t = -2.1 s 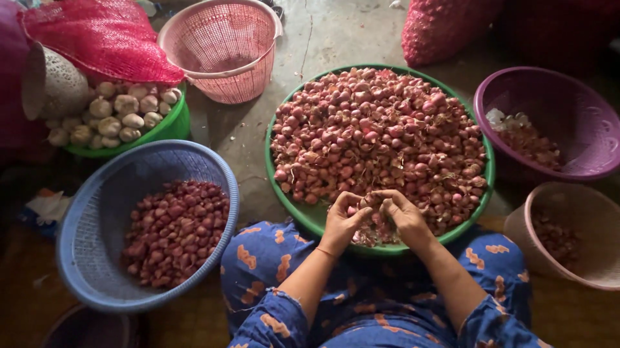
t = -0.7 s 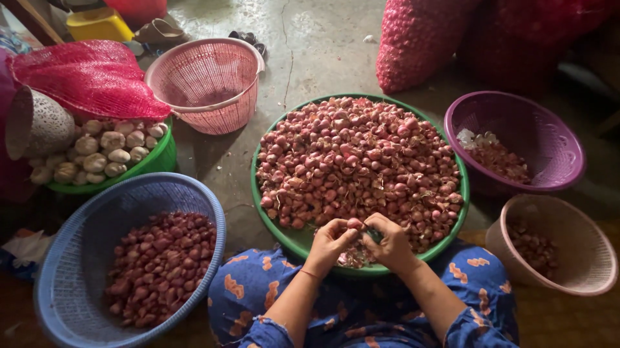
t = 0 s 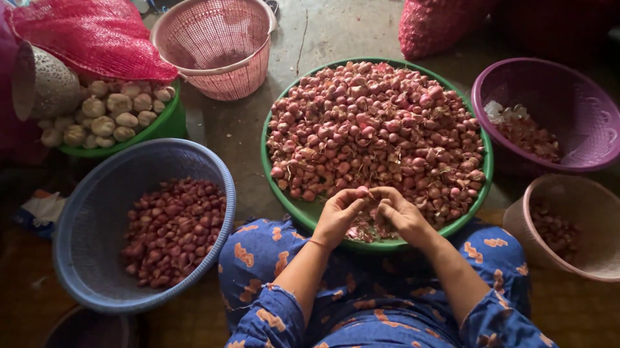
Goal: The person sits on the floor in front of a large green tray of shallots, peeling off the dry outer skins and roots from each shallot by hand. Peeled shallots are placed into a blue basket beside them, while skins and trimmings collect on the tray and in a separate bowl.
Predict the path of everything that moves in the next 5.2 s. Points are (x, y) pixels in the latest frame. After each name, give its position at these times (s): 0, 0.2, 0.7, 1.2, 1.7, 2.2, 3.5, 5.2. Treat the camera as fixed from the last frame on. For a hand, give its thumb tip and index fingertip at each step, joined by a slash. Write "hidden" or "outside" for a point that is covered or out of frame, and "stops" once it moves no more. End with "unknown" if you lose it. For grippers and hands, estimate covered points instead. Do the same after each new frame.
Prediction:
small green-handled knife: (376, 203) (375, 204) (385, 200) (381, 210) (383, 208) (384, 210) (379, 205) (389, 182)
left hand: (361, 200)/(365, 193) (360, 201)/(365, 194) (356, 196)/(364, 187) (358, 198)/(362, 191) (359, 198)/(364, 193) (358, 197)/(363, 191) (366, 205)/(364, 191) (256, 190)/(239, 172)
right hand: (382, 206)/(373, 192) (381, 204)/(373, 196) (387, 201)/(378, 184) (375, 214)/(367, 190) (378, 210)/(369, 196) (377, 206)/(369, 196) (378, 209)/(368, 194) (378, 187)/(379, 176)

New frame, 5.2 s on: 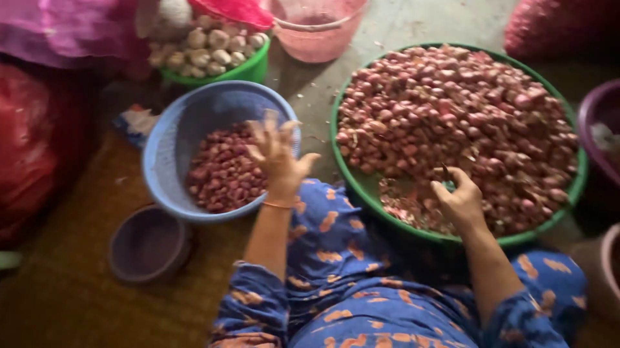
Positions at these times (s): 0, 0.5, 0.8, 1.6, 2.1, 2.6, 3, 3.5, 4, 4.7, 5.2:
small green-handled knife: (449, 181) (439, 202) (433, 194) (426, 187) (430, 186) (446, 197) (446, 198) (446, 198) (444, 204) (437, 204) (445, 212)
red shallot: hidden hidden hidden (418, 179) (422, 180) (429, 191) (417, 196) stops
left hand: (315, 152)/(305, 130) (409, 204)/(412, 198) (414, 192)/(417, 187) (423, 181)/(421, 176) (425, 179)/(424, 179) (423, 192)/(425, 191) (416, 195)/(417, 194) (416, 197)/(422, 199) (420, 201)/(422, 196) (416, 197)/(418, 190) (413, 199)/(412, 188)
right hand: (434, 183)/(439, 173) (426, 201)/(429, 191) (416, 188)/(421, 183) (425, 184)/(419, 174) (429, 179)/(424, 175) (429, 195)/(438, 178) (425, 200)/(433, 180) (430, 194)/(428, 197) (441, 197)/(435, 185) (431, 203)/(424, 195) (445, 198)/(439, 189)

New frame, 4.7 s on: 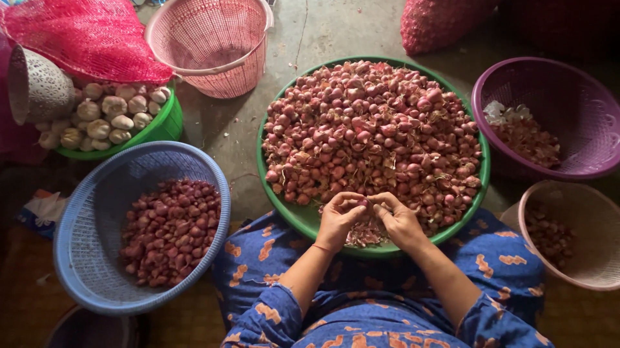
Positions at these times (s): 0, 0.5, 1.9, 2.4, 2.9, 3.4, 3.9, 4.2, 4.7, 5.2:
right hand: (376, 207)/(369, 201) (387, 200)/(380, 192) (368, 197)/(364, 194) (374, 210)/(364, 195) (372, 212)/(369, 206) (372, 203)/(370, 199) (360, 212)/(362, 205) (366, 208)/(367, 203) (377, 199)/(376, 199) (375, 211)/(367, 203)

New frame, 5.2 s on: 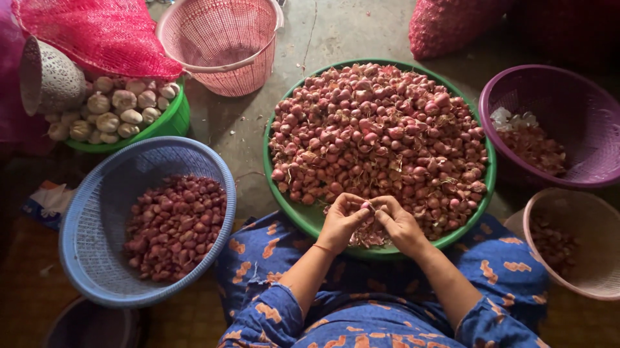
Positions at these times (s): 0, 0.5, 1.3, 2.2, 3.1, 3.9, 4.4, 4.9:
small green-handled knife: (376, 212) (375, 213) (384, 188) (378, 199) (371, 210) (393, 202) (393, 206) (385, 215)
left hand: (366, 209)/(363, 203) (369, 212)/(361, 210) (252, 190)/(243, 182) (359, 207)/(358, 197) (354, 207)/(360, 203) (367, 212)/(362, 204) (362, 211)/(360, 201) (363, 212)/(357, 200)
right hand: (378, 213)/(371, 205) (375, 214)/(370, 208) (372, 194)/(369, 188) (367, 202)/(365, 200) (365, 210)/(360, 204) (377, 201)/(379, 198) (378, 205)/(378, 192) (378, 208)/(376, 196)

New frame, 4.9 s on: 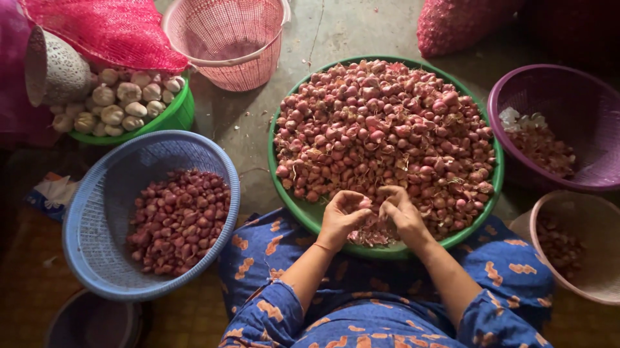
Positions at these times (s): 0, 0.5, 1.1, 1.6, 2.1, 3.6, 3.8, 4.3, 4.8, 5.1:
small green-handled knife: (388, 214) (385, 217) (383, 209) hidden hidden (402, 198) (396, 204) (394, 201) (376, 207) (382, 205)
left hand: (367, 211)/(361, 198) (365, 209)/(360, 198) (365, 209)/(363, 197) (366, 208)/(367, 194) (367, 210)/(364, 196) (350, 196)/(350, 195) (360, 210)/(362, 204) (362, 204)/(364, 203) (362, 203)/(364, 201) (320, 190)/(317, 189)
right hand: (382, 207)/(380, 194) (383, 208)/(374, 198) (381, 212)/(373, 202) (382, 212)/(373, 201) (380, 213)/(371, 200) (392, 199)/(390, 179) (384, 206)/(384, 192) (381, 203)/(378, 194) (375, 207)/(370, 200) (381, 193)/(374, 187)

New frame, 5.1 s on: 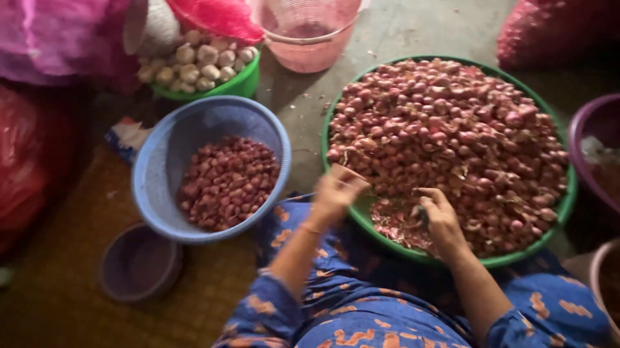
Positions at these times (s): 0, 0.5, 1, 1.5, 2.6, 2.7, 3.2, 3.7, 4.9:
small green-handled knife: (422, 212) (427, 217) (418, 202) (406, 206) (422, 215) (424, 216) (425, 210) (415, 218) (420, 214)
left hand: (363, 183)/(360, 181) (363, 183)/(364, 183) (394, 201)/(395, 199) (398, 202)/(399, 201) (402, 206)/(399, 201) (399, 201)/(397, 199) (397, 202)/(401, 200) (394, 199)/(400, 198) (395, 201)/(397, 195)
right hand: (424, 200)/(417, 192) (427, 201)/(420, 190) (402, 201)/(399, 198) (408, 211)/(404, 199) (408, 213)/(410, 211) (408, 215)/(410, 206) (422, 205)/(420, 190) (419, 209)/(411, 202) (420, 205)/(416, 192)

